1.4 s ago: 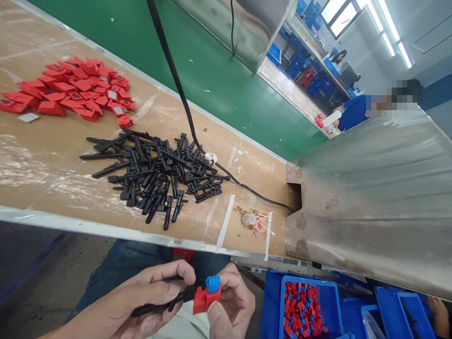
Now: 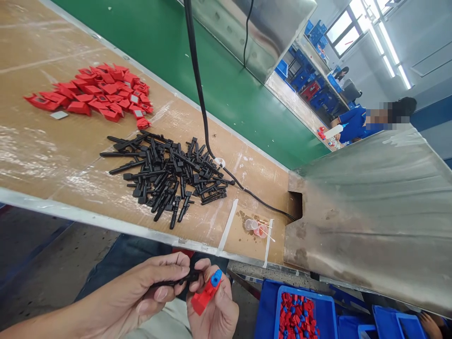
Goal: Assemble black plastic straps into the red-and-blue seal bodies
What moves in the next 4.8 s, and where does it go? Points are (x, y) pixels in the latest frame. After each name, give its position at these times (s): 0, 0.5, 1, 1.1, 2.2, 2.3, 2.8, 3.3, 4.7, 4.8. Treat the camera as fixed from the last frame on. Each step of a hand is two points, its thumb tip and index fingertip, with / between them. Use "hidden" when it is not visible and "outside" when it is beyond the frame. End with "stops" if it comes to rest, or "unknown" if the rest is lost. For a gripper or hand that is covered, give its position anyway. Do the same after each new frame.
black plastic strap: (175, 281) (184, 266) (177, 258) (176, 254) (173, 265) (172, 266) (172, 262) (172, 270) (177, 268) (179, 268)
red-and-blue seal body: (207, 292) (212, 288) (204, 288) (202, 286) (189, 285) (189, 285) (186, 284) (187, 301) (187, 303) (191, 300)
left hand: (194, 269)/(184, 267) (186, 267)/(192, 259) (185, 260)/(189, 259) (181, 257)/(187, 258) unknown
right hand: (216, 291)/(208, 281) (219, 285)/(216, 269) (213, 283)/(209, 265) (212, 282)/(206, 264) (198, 288)/(187, 277) (198, 288)/(187, 278) (195, 286)/(186, 276) (189, 306)/(187, 286) (191, 316)/(191, 289) (193, 313)/(195, 286)

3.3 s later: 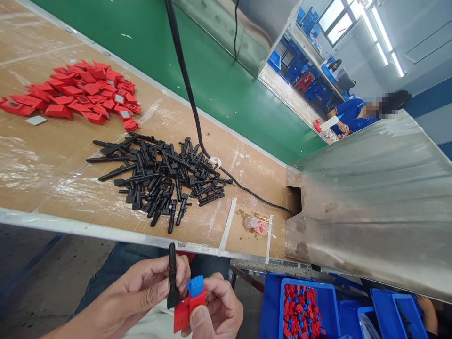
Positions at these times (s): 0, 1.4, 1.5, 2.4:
black plastic strap: (172, 276) (178, 273) (180, 273) (185, 275)
left hand: (169, 280)/(173, 296) (178, 272)/(181, 287) (181, 273)/(181, 286) (184, 270)/(171, 285)
right hand: (193, 309)/(190, 289) (195, 319)/(194, 291) (197, 316)/(197, 289) (188, 313)/(195, 285)

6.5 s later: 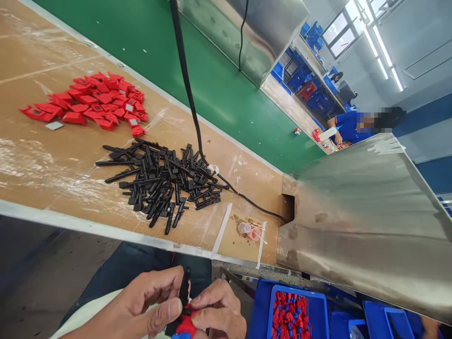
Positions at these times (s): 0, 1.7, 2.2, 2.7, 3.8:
black plastic strap: hidden hidden (157, 323) (165, 278) (172, 280)
red-and-blue seal body: (185, 326) hidden hidden (194, 314) (182, 300)

